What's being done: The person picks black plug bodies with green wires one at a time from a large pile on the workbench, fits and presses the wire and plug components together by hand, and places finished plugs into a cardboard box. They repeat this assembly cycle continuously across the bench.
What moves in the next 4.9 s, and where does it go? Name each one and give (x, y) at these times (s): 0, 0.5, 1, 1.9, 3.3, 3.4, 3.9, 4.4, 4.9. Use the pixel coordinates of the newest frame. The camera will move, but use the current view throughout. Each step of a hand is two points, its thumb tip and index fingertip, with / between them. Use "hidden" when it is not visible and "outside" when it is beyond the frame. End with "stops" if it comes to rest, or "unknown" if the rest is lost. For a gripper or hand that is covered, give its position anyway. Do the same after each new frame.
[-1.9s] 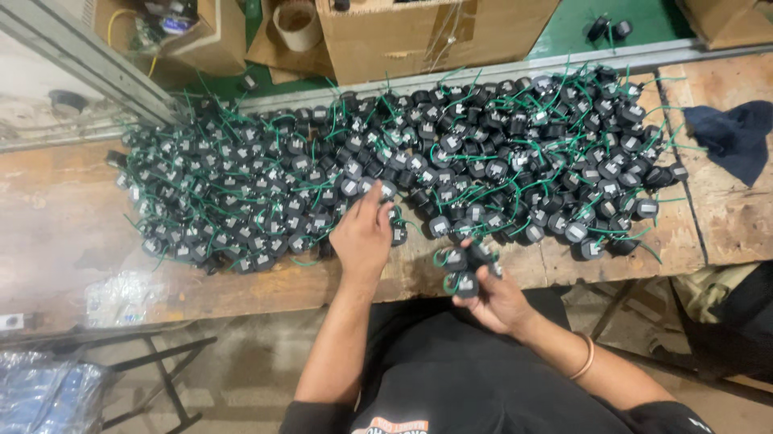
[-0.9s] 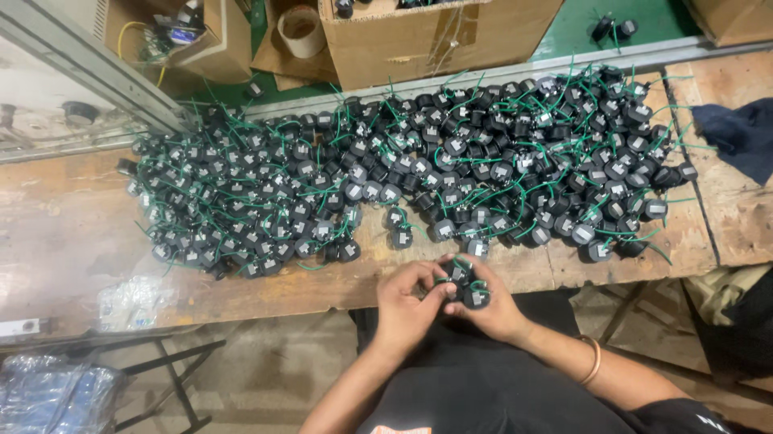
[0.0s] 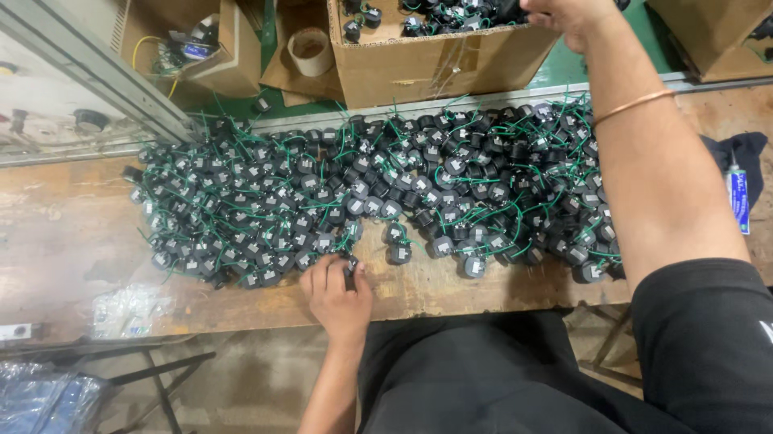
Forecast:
black plug with green wire: (349, 272) (361, 275) (447, 309) (469, 307) (472, 312) (473, 310) (472, 308) (478, 310) (482, 305)
left hand: (358, 265)/(344, 264) (365, 269)/(356, 257) (432, 293)/(440, 287) (340, 264)/(328, 261) (83, 416)/(83, 418) outside (128, 383)/(148, 377) (171, 354)/(138, 377) (235, 292)/(237, 293)

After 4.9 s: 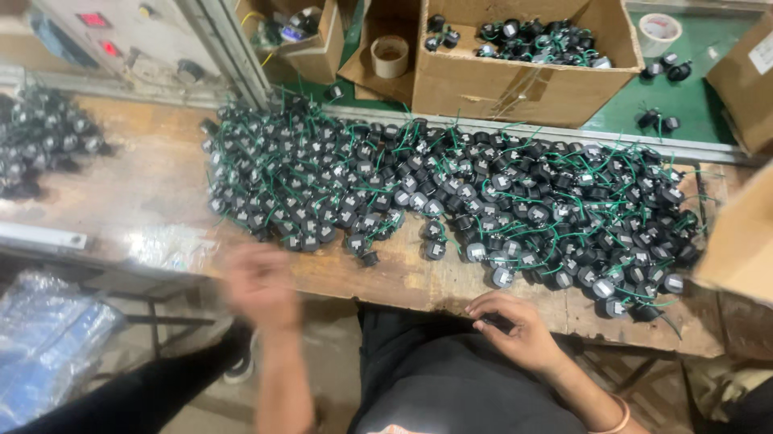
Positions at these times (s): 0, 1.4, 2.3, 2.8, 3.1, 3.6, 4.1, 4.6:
black plug with green wire: (368, 257) (467, 306) (463, 318) (480, 319) (472, 302) (470, 311) (469, 310) hidden
black plug with green wire: (355, 244) (355, 244) (355, 244) (355, 244) (359, 254) (359, 257) (377, 261) (475, 306)
left hand: (270, 253)/(271, 254) (463, 300)/(456, 282) (462, 310)/(452, 303) (356, 257)/(354, 247) (367, 255)/(356, 244) (370, 260)/(366, 255) (378, 257)/(370, 254) (473, 295)/(476, 286)
right hand: (478, 323)/(477, 315) (458, 324)/(450, 291) (456, 332)/(455, 310) (465, 332)/(466, 308) (461, 308)/(448, 297) (448, 318)/(445, 305) (445, 316)/(445, 297) (450, 315)/(454, 281)

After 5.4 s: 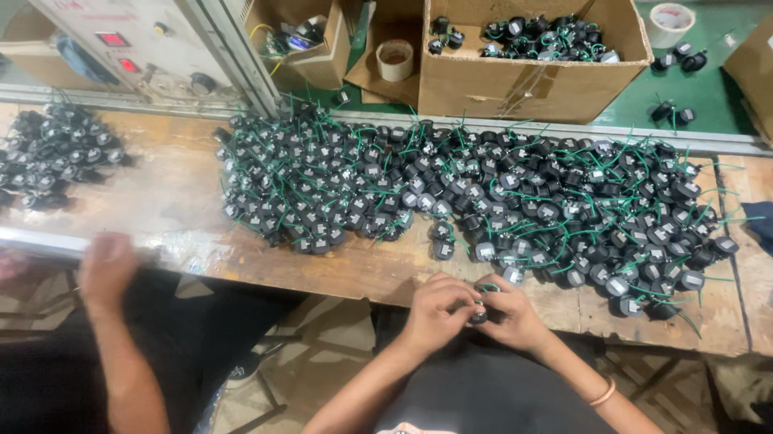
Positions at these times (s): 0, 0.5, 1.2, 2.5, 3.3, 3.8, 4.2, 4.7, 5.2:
black plug with green wire: (477, 312) (477, 314) (496, 305) (516, 313) (499, 316) (502, 316) (522, 302) (524, 303) (520, 286)
black plug with green wire: hidden hidden hidden hidden (403, 254) (403, 254) (399, 259) (394, 264) (450, 288)
left hand: (479, 309)/(469, 306) (190, 294)/(154, 312) (345, 279)/(330, 268) (425, 272)/(420, 256) (462, 303)/(473, 292) (470, 306)/(462, 298) (397, 271)/(405, 250) (398, 280)/(410, 259) (447, 281)/(458, 275)
right hand: (466, 320)/(466, 299) (464, 330)/(458, 302) (476, 324)/(470, 296) (482, 325)/(468, 298) (459, 328)/(461, 292) (466, 324)/(467, 296) (497, 312)/(481, 283) (501, 314)/(488, 288) (500, 290)/(491, 263)

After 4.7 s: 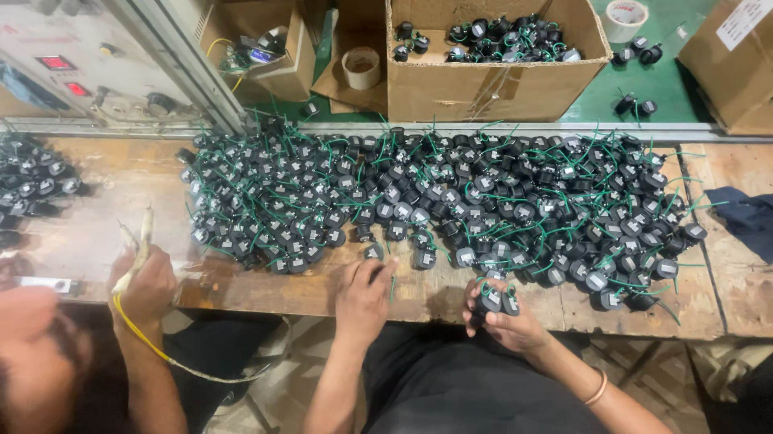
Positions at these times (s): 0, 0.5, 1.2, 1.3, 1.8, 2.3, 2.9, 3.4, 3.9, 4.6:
black plug with green wire: (508, 304) (503, 287) (492, 307) (490, 309) hidden hidden hidden hidden hidden hidden
black plug with green wire: (373, 253) (373, 253) (373, 253) (373, 253) (374, 250) (377, 263) (475, 315) (461, 315) (476, 313) hidden
black plug with green wire: (377, 274) (434, 294) (457, 320) (455, 321) (553, 43) hidden hidden hidden hidden hidden
black plug with green wire: (424, 258) (424, 258) (424, 258) (424, 258) (424, 258) (424, 258) (424, 258) (424, 258) (404, 269) (462, 306)
left hand: (383, 289)/(393, 267) (431, 287)/(441, 280) (451, 305)/(431, 299) (450, 309)/(434, 310) (373, 274)/(381, 252) (380, 269)/(379, 262) (449, 299)/(455, 295) (416, 283)/(417, 284) (401, 281)/(404, 261) (443, 301)/(449, 291)
right hand: (487, 316)/(473, 290) (484, 291)/(473, 265) (463, 312)/(453, 287) (459, 318)/(450, 289) (550, 21)/outside (462, 316)/(397, 286) (439, 327)/(432, 298) (441, 329)/(441, 308) (450, 319)/(441, 289) (442, 318)/(438, 293)

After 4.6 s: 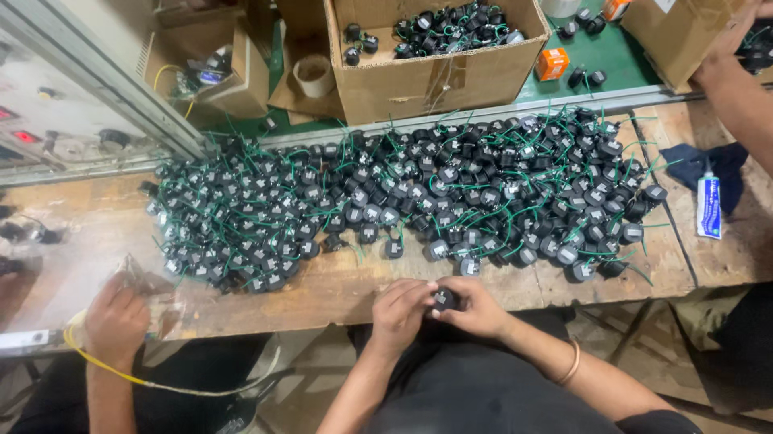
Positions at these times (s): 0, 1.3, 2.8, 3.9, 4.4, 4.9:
black plug with green wire: (394, 248) (394, 248) (421, 288) (451, 312) (479, 16) hidden
black plug with green wire: (368, 234) (448, 289) (457, 290) hidden hidden hidden
black plug with green wire: (332, 242) (332, 242) (332, 242) (332, 242) (342, 254) (351, 266)
left hand: (429, 295)/(432, 284) (402, 273)/(404, 274) (410, 272)/(410, 264) (429, 303)/(418, 300) (361, 258)/(339, 232) (365, 262)/(352, 258)
right hand: (430, 311)/(424, 287) (427, 308)/(424, 269) (429, 307)/(422, 258) (420, 330)/(416, 299) (447, 18)/outside (426, 316)/(405, 283)

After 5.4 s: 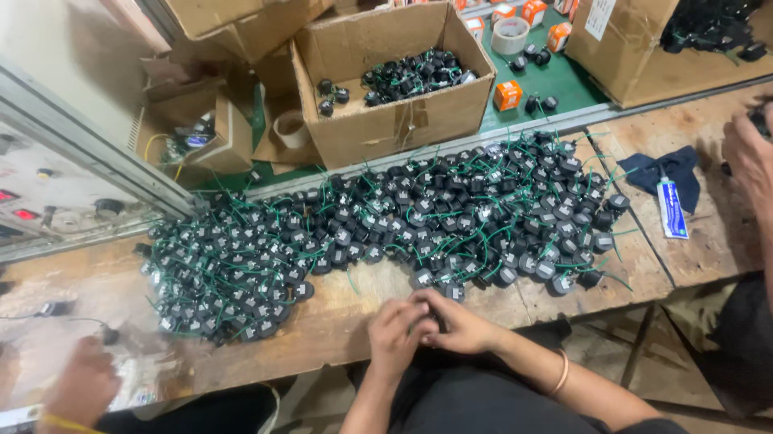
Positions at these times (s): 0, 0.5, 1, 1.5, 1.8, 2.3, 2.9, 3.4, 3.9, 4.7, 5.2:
black plug with green wire: (432, 318) (428, 334) (439, 332) (437, 320) hidden hidden hidden hidden hidden hidden hidden
black plug with green wire: hidden (357, 249) (364, 261) (365, 292) (425, 318) (429, 332) (433, 330) (436, 312) hidden hidden hidden
black plug with green wire: hidden (340, 255) (347, 260) (351, 276) (351, 276) (351, 276) (344, 279) (350, 300) (429, 322) (447, 328) (448, 325)
black plug with green wire: (372, 253) (372, 253) (372, 253) (372, 253) (372, 253) (372, 253) (372, 253) (372, 253) (372, 253) (375, 283) (419, 323)
left hand: (429, 318)/(424, 302) (429, 325)/(418, 319) (378, 276)/(372, 267) (344, 295)/(340, 282) (411, 300)/(405, 291) (426, 344)/(420, 334) (350, 300)/(356, 283) (350, 293)/(348, 290) (418, 324)/(415, 315) (386, 282)/(375, 272) (423, 312)/(428, 305)
right hand: (416, 340)/(398, 296) (423, 355)/(406, 308) (431, 340)/(424, 331) (424, 334)/(414, 310) (420, 343)/(409, 300) (426, 347)/(415, 336) (427, 342)/(404, 327) (424, 330)/(409, 299) (418, 344)/(410, 313) (422, 358)/(426, 332) (415, 347)/(412, 316)

